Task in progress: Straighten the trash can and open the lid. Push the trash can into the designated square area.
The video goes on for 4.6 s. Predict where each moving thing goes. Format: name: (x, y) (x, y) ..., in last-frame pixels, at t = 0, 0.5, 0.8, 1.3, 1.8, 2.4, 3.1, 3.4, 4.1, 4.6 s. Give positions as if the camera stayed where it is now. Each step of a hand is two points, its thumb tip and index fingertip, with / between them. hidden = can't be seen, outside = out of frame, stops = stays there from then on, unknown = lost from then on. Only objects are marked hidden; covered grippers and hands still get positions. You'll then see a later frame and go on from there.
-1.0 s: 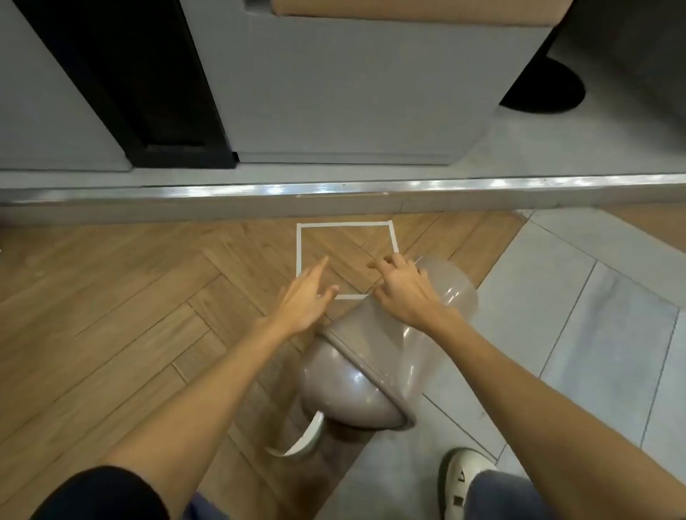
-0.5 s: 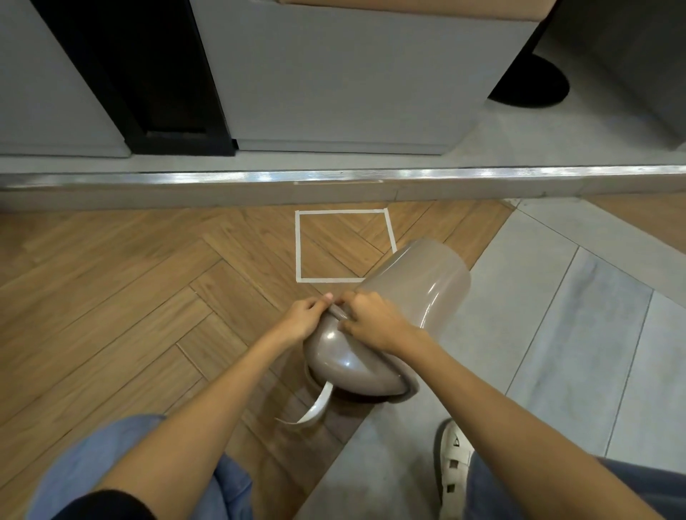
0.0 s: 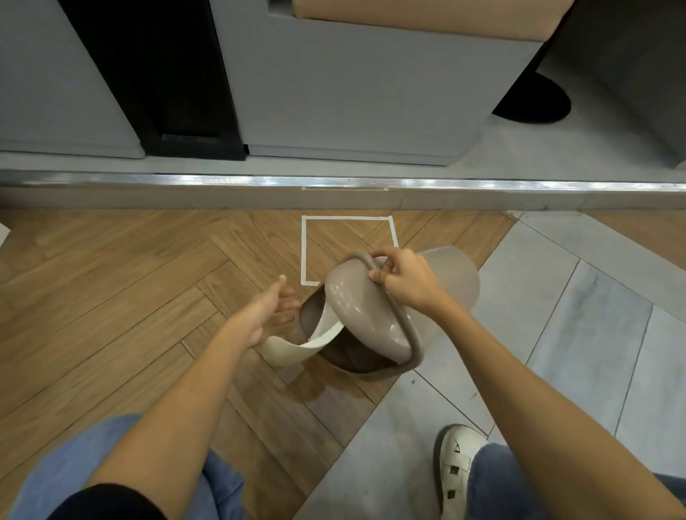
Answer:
taupe trash can with white swing lid: (386, 311) (366, 278) (361, 262) (370, 259) (369, 256) (368, 266) (367, 234) (365, 203) (362, 187) (364, 180)
left hand: (285, 276)/(299, 295) (272, 259)/(307, 278) (290, 232)/(316, 236) (347, 214)/(327, 194) (349, 195)/(347, 210) (332, 197)/(321, 192) (317, 202)/(310, 203) (315, 172)/(312, 177) (318, 145)/(317, 156) (319, 140)/(297, 158)
right hand: (370, 269)/(366, 255) (402, 228)/(399, 213) (422, 223)/(417, 210) (435, 245)/(420, 233) (438, 217)/(416, 221) (446, 209)/(429, 220) (427, 186)/(415, 191) (418, 157)/(403, 168) (411, 130)/(401, 141) (414, 127)/(422, 133)

